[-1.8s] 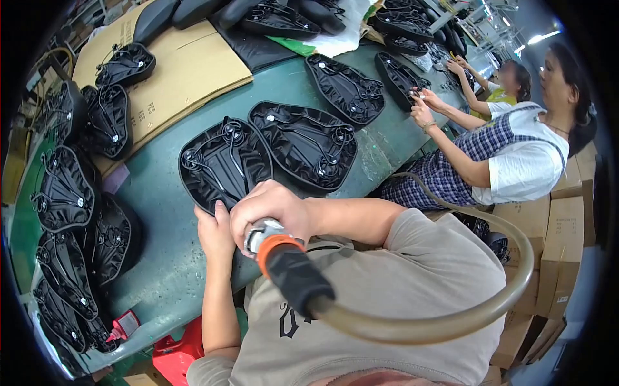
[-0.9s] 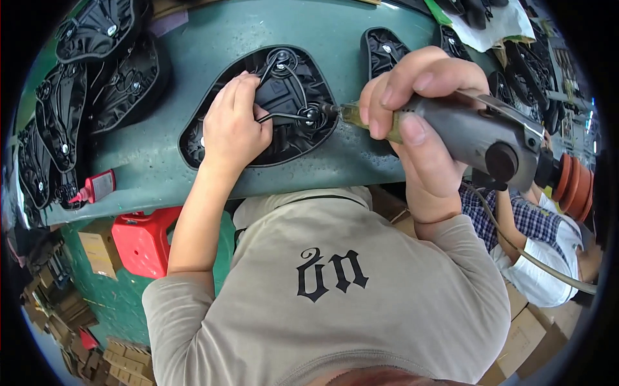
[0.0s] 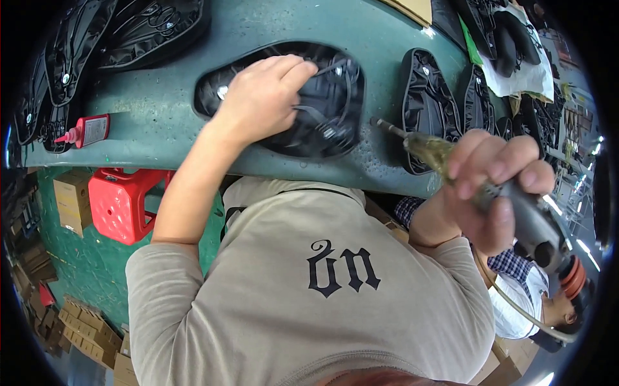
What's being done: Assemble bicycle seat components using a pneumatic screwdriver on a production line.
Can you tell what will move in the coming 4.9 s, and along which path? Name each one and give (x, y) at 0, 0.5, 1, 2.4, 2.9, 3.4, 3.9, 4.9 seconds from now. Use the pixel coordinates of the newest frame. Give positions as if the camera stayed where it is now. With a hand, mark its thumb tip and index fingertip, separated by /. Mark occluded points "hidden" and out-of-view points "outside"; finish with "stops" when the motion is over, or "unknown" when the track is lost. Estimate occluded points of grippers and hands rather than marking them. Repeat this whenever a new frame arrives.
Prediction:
pneumatic screwdriver: (503, 198) (456, 136) (456, 129) (444, 183) (447, 183) (444, 182) (549, 241) (453, 20)
black bicycle saddle: (285, 99) (279, 115) (268, 110) hidden hidden hidden hidden hidden
black bicycle saddle: (428, 104) (428, 104) (428, 104) (428, 104) (428, 104) (428, 104) (436, 131) (345, 118)
left hand: (288, 95)/(308, 72) (269, 97)/(285, 87) (266, 97)/(281, 82) unknown
right hand: (499, 214)/(533, 177) (429, 132)/(434, 84) (413, 121)/(424, 73) (413, 162)/(431, 151) (413, 163)/(434, 149) (411, 159)/(431, 154) (544, 233)/(561, 205) (409, 12)/(405, 12)

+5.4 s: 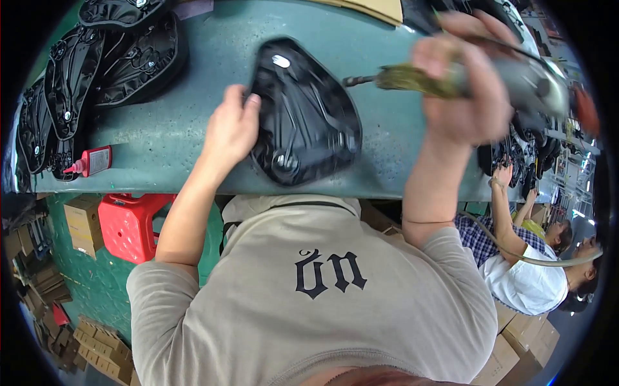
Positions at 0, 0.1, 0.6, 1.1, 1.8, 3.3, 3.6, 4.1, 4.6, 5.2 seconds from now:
pneumatic screwdriver: (484, 82) (504, 126) (451, 63) (454, 53) (441, 95) (445, 127) (451, 134) (447, 134) (460, 114) (431, 95)
black bicycle saddle: (303, 114) (288, 100) (292, 96) (285, 96) (283, 92) hidden hidden hidden (46, 73) hidden
black bicycle saddle: (463, 105) (463, 105) (463, 105) (463, 105) (463, 105) (463, 105) (463, 105) (463, 105) (388, 51) (402, 52)
left hand: (254, 96)/(241, 93) (241, 102)/(223, 95) (284, 84)/(296, 68) (284, 85)/(296, 70) (289, 91)/(283, 66) unknown
right hand: (481, 63)/(485, 16) (514, 116)/(529, 77) (408, 45)/(424, 26) (424, 46)/(417, 11) (390, 82)/(415, 52) (414, 107)/(432, 96) (421, 117)/(438, 104) (423, 117)/(438, 102) (435, 97)/(444, 89) (417, 79)/(420, 72)

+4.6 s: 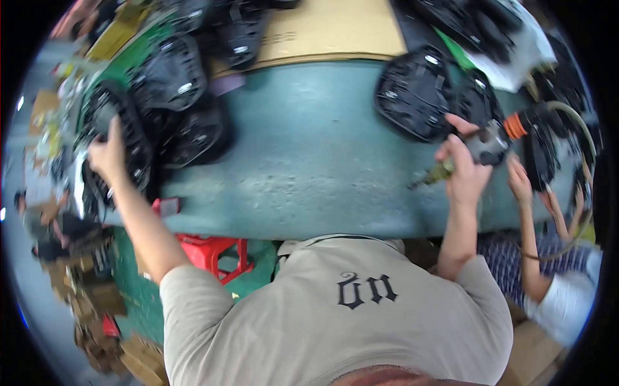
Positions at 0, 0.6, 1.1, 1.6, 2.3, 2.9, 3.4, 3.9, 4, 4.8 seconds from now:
pneumatic screwdriver: (479, 150) (452, 134) (441, 125) (408, 164) (433, 195) (418, 95) (384, 77) (442, 96) (478, 148) (408, 121)
black bicycle saddle: (116, 125) (101, 147) (105, 144) (103, 147) (104, 154) stops
black bicycle saddle: (414, 94) (422, 92) (416, 101) (379, 139) (348, 185) (360, 189) (358, 187) (346, 177) (327, 166) (319, 163)
left hand: (116, 119)/(100, 139) (93, 138)/(80, 152) (105, 137)/(80, 147) (107, 140)/(85, 151) (344, 142)/(332, 128) (335, 156)/(331, 147) (335, 155)/(329, 148) (310, 151)/(300, 144) (286, 161)/(272, 150) (316, 152)/(327, 139)
right hand: (452, 137)/(460, 127) (435, 121)/(439, 112) (419, 126)/(423, 109) (384, 178)/(387, 162) (400, 224)/(401, 200) (370, 96)/(382, 77) (349, 86)/(352, 80) (390, 86)/(400, 43) (480, 131)/(462, 80) (389, 121)/(376, 100)

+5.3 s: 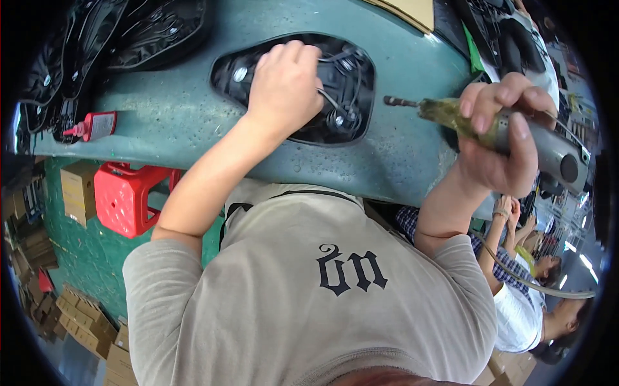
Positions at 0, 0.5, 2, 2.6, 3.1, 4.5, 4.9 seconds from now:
pneumatic screwdriver: (517, 140) (499, 152) (470, 142) (491, 139) (465, 132) (473, 121) (475, 121)
black bicycle saddle: (298, 89) (305, 86) (304, 88) (315, 87) outside (325, 23) (264, 16)
black bicycle saddle: (485, 118) (485, 118) (485, 118) (485, 118) (485, 118) (467, 88) (465, 92)
left hand: (306, 77)/(315, 57) (309, 87)/(317, 60) (313, 85)/(320, 60) (307, 98)/(310, 66) outside (293, 9)/outside (265, 14)/(230, 13)
right hand: (520, 131)/(536, 86) (470, 145)/(493, 105) (429, 123)/(451, 89) (466, 115)/(483, 105) (436, 110)/(454, 101) (457, 111)/(460, 107) (457, 116)/(460, 112)

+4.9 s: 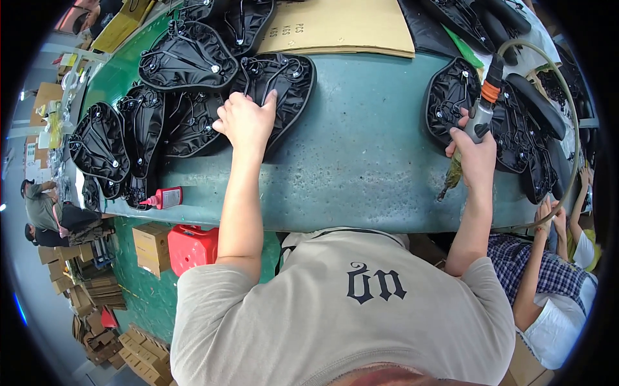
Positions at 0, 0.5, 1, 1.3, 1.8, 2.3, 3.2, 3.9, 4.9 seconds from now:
pneumatic screwdriver: (476, 125) (480, 163) (415, 94) (393, 71) (397, 67) (514, 189) (477, 167) (509, 222) (518, 236)
black bicycle saddle: (452, 101) (369, 175) (370, 177) (368, 176) (365, 180) (368, 159) (367, 156) (379, 157) (376, 154)
left hand: (271, 98)/(246, 103) (347, 141)/(327, 122) (354, 155)/(338, 123) (354, 155)/(337, 124) (368, 174)/(395, 164) (368, 145)/(375, 134) (365, 143)/(376, 133) (383, 150)/(384, 133) (379, 158)/(379, 136)
right hand: (456, 129)/(459, 122) (434, 188)/(438, 167) (376, 92)/(378, 71) (366, 79)/(364, 65) (367, 76)/(368, 72) (507, 182)/(513, 143) (450, 163)/(456, 145) (496, 219)/(510, 181) (503, 218)/(523, 191)

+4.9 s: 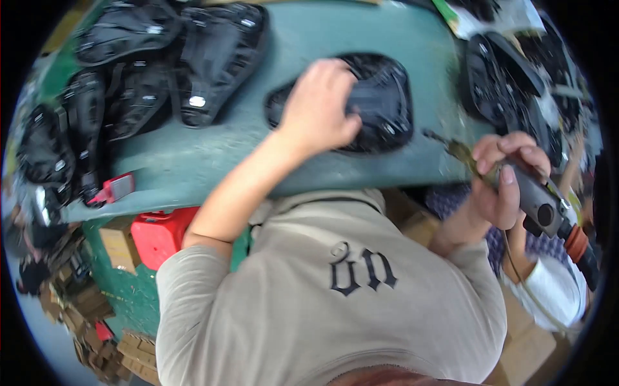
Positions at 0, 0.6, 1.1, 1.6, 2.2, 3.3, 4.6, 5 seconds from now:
pneumatic screwdriver: (522, 193) (465, 115) (470, 105) (484, 83) (438, 139) (356, 138) (514, 201) (478, 187)
black bicycle saddle: (346, 104) (161, 9) (160, 28) (159, 41) stops
black bicycle saddle: (488, 85) (488, 85) (488, 85) (490, 63) (377, 101) (351, 99) (306, 124) (312, 123)
left hand: (350, 108)/(350, 84) (142, 22)/(118, 38) (174, 45)/(128, 39) (190, 66)/(152, 45) (332, 141)/(331, 74) (339, 153)/(319, 116) (273, 169)/(255, 123) (319, 124)/(309, 96)
right hand: (504, 173)/(526, 145) (438, 100)/(449, 86) (443, 93)/(454, 81) (473, 74)/(474, 76) (422, 163)/(417, 145) (321, 141)/(330, 110) (504, 206)/(526, 150) (436, 175)/(455, 134)

